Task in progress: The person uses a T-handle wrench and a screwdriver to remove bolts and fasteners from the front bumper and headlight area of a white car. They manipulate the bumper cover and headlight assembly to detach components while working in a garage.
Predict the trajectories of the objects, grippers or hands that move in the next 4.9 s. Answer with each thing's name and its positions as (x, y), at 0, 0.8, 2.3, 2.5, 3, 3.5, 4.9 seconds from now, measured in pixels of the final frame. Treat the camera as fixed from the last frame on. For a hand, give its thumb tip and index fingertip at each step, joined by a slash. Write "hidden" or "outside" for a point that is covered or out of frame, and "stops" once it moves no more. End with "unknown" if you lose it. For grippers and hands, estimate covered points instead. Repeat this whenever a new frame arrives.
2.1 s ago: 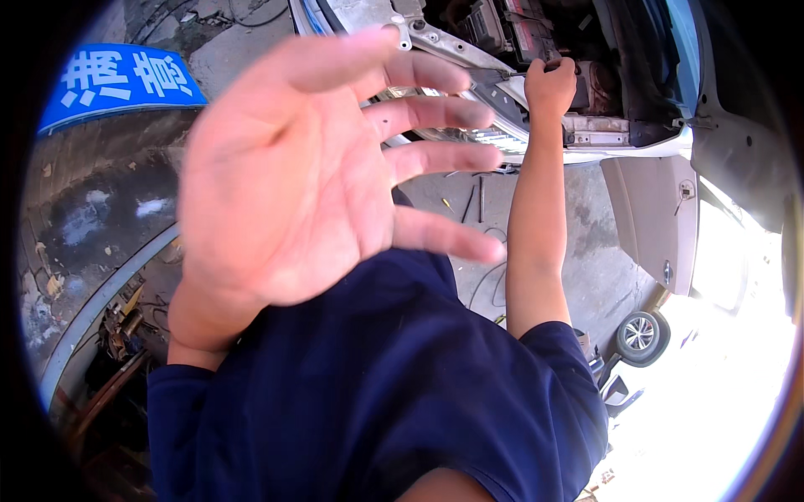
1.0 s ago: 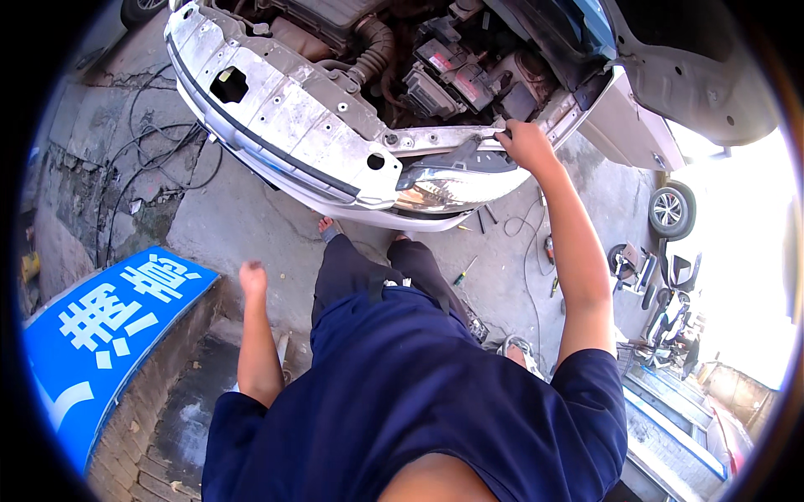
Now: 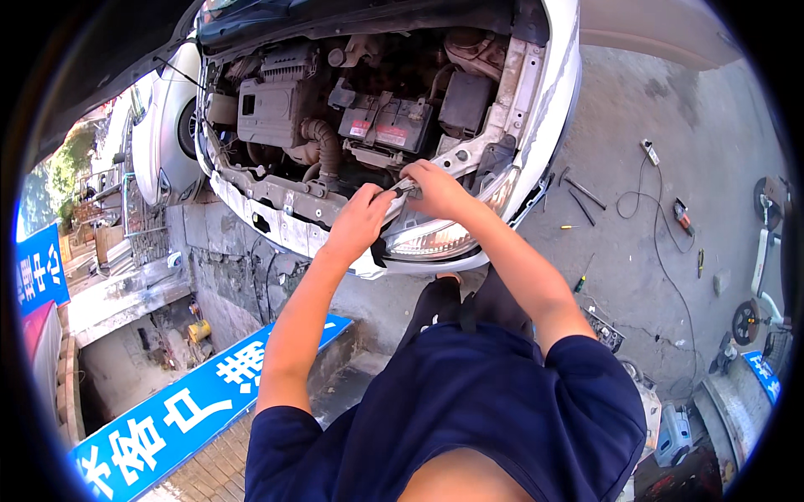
black-handled socket screwdriver: (397, 192) (403, 154) hidden hidden hidden (377, 132) (410, 175)
left hand: (389, 210)/(391, 196) (394, 159)/(391, 150) (395, 131)/(394, 136) (396, 129)/(402, 127) (405, 122)/(394, 121) (383, 127)/(369, 133) (394, 174)/(395, 162)
right hand: (410, 200)/(407, 180) (549, 343)/(554, 340) (494, 388)/(489, 389) (497, 387)/(492, 387) (496, 386)/(490, 386) (487, 392)/(484, 391) (493, 398)/(489, 399)

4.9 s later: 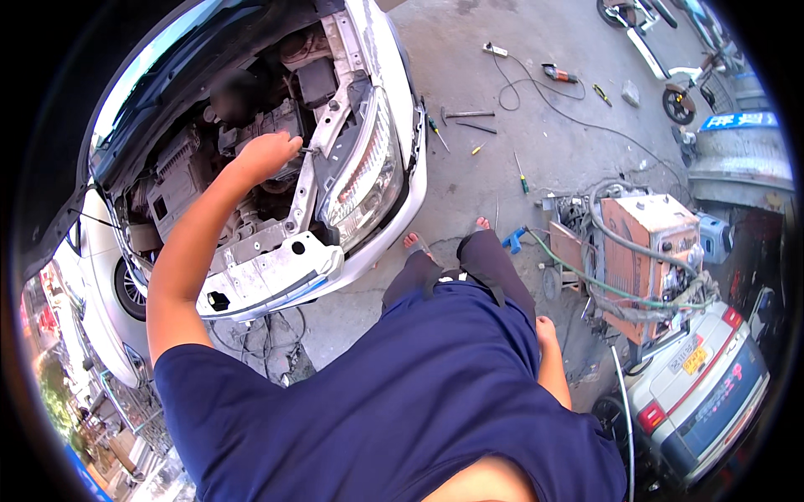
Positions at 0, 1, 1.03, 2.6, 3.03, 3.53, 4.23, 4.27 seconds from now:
black-handled socket screwdriver: (305, 149) (299, 153) (301, 154) (313, 139) (318, 138) (316, 138) (479, 130) (493, 136)
left hand: (292, 155)/(288, 147) (313, 146)/(302, 145) (316, 145)/(305, 143) (328, 136)/(317, 129) (334, 144)/(326, 142) (330, 142)/(325, 145) (250, 31)/(244, 35) (246, 33)/(239, 36)
right hand: (532, 316)/(530, 320) (302, 142)/(308, 140) (304, 143)/(309, 141) (307, 137)/(314, 123) (309, 143)/(315, 131) (315, 132)/(316, 129) (486, 125)/(487, 122) (499, 133)/(500, 130)

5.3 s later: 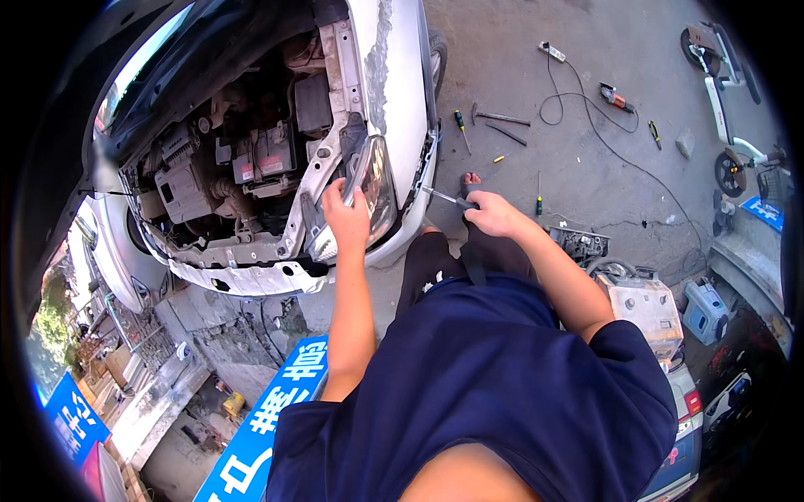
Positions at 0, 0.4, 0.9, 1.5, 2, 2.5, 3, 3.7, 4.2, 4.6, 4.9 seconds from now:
black-handled socket screwdriver: (455, 201) (481, 204) (458, 225) (454, 199) (445, 216) (441, 203) (446, 196) (518, 230) (527, 221) (521, 230) (521, 230)
metal T-handle wrench: (499, 236) (499, 236) (499, 236) (499, 236) (499, 236) (499, 236) (499, 236) (499, 236) (499, 236) (505, 228) (515, 228)
white front bumper cover: (408, 226) (417, 212) (409, 213) (406, 209) (411, 199) (405, 207) (408, 190) (406, 189) (409, 192) (411, 196) (412, 198)
left hand: (356, 190)/(343, 182) (398, 228)/(390, 215) (420, 236)/(396, 226) (417, 236)/(393, 227) (423, 229)/(395, 231) (418, 228)/(393, 231) (416, 219)/(395, 225) (399, 219)/(376, 213) (404, 223)/(379, 216) (410, 221)/(383, 218) (414, 220)/(387, 217)
right hand: (468, 212)/(469, 205) (478, 210)/(484, 213) (457, 230)/(459, 232) (453, 205)/(453, 198) (445, 199)/(448, 194) (435, 189)/(442, 186) (456, 183)/(459, 177) (508, 236)/(518, 233) (524, 227)/(528, 227) (501, 234)/(503, 233) (507, 231)/(511, 232)

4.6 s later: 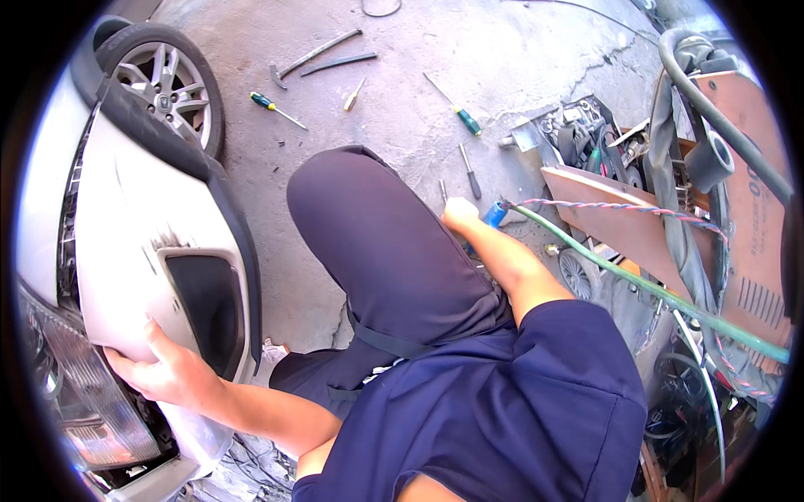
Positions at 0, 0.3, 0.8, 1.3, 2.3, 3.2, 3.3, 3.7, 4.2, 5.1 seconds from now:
metal T-handle wrench: (445, 197) (460, 184) (509, 174) (452, 18) (59, 150) (80, 142) (80, 144) (77, 139) (84, 123) (78, 145)
white front bumper cover: (151, 257) (148, 262) (144, 272) (128, 279) (138, 265) (144, 252) (146, 255) (127, 243) (139, 212) (135, 225)
left hand: (136, 315)/(105, 341) (138, 306)/(104, 335) (142, 305)/(107, 332) (162, 299)/(112, 331) (172, 304)/(129, 343) (178, 317)/(137, 353) (179, 316)/(139, 353) (127, 283)/(85, 313) (137, 249)/(106, 287) (154, 247)/(111, 286)
right hand: (448, 211)/(450, 208) (454, 199)/(461, 198) (496, 174)/(501, 183) outside (111, 90)/(119, 85) (107, 87)/(128, 95) (112, 89)/(134, 93) (106, 87)/(131, 87) (116, 99)/(131, 101) (130, 85)/(143, 102)

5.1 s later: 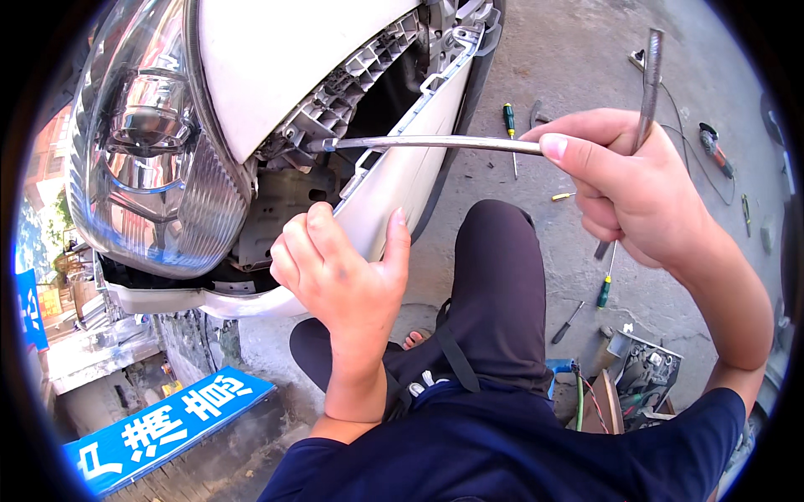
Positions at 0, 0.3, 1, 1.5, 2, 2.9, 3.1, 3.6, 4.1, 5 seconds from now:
metal T-handle wrench: (484, 143) (481, 145) (468, 151) (473, 121) (475, 156) (495, 139) (510, 132) (513, 115) (504, 126) (495, 155)
white front bumper cover: (396, 182) (397, 180) (396, 182) (323, 261) (318, 275) (337, 253) (335, 254) (350, 235) (346, 248) (415, 173)
left hand: (392, 214)/(326, 200) (398, 206)/(329, 193) (393, 198)/(339, 194) (414, 154)/(370, 113) (410, 146)/(372, 138) (407, 128)/(390, 126) (404, 129)/(391, 127) (412, 131)/(398, 110) (405, 132)/(386, 119) (376, 137)/(346, 159)
right hand: (551, 145)/(531, 152) (551, 154)/(525, 150) (576, 185)/(516, 146) (586, 148)/(523, 113) (602, 188)/(559, 136) (612, 234)/(569, 226) (641, 144)/(612, 104) (654, 133)/(643, 79) (611, 134)/(581, 153) (604, 235)/(578, 234)

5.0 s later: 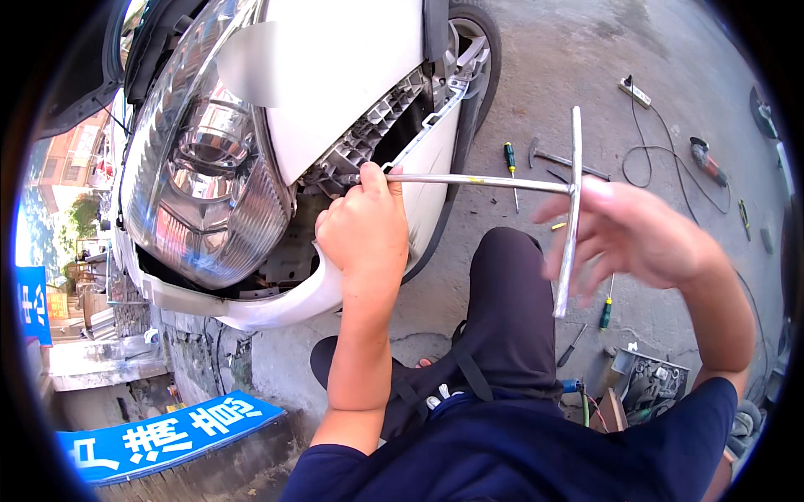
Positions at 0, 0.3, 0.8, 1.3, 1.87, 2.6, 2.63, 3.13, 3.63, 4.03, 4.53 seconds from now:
metal T-handle wrench: (477, 181) (477, 189) (469, 187) (476, 193) (475, 193) (468, 204) (467, 200) (470, 191) (468, 196) (476, 174) (476, 177)
white front bumper cover: (421, 201) (424, 207) (422, 206) (425, 206) (428, 210) (425, 217) (428, 213) (426, 212) (424, 213) (422, 206) (422, 206)
left hand: (390, 172)/(366, 189) (391, 172)/(366, 190) (389, 176)/(365, 182) (393, 179)/(368, 182) (393, 189)/(369, 168) (394, 179)/(368, 188) (393, 178)/(368, 192) (391, 172)/(366, 193) stops
right hand: (548, 220)/(539, 230) (575, 169)/(563, 142) (559, 211)/(545, 186) (553, 172)/(538, 212) (512, 205)/(516, 224) (534, 221)/(523, 194) (541, 213)/(530, 181) (556, 190)/(543, 169) (557, 197)/(551, 165) (556, 203)/(548, 190) (561, 216)/(561, 205)

